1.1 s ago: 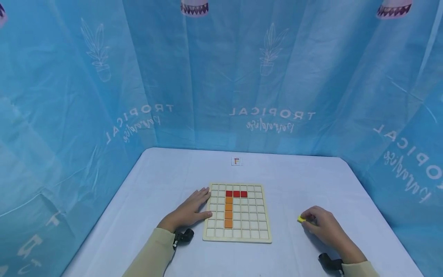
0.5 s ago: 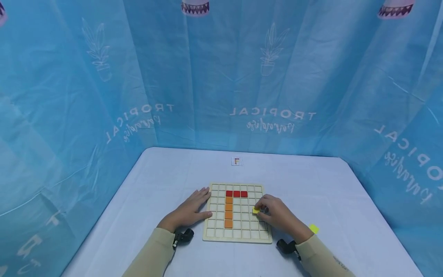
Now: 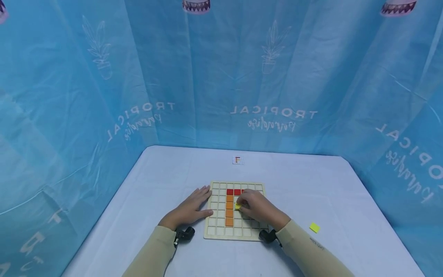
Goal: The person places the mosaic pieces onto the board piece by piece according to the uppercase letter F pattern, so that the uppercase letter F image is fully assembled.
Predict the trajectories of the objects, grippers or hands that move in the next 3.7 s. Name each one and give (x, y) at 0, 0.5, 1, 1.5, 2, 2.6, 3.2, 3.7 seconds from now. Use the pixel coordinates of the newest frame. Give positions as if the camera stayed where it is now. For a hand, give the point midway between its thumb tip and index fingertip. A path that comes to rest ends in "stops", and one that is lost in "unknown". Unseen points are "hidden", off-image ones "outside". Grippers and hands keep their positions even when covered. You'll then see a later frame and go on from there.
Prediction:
yellow square mosaic tile: (315, 228) (315, 228) (315, 228) (315, 228) (315, 227) (313, 224) (268, 209) hidden
right hand: (233, 206) (234, 205) (274, 208) (311, 230) (313, 226) (303, 225) (261, 209) unknown

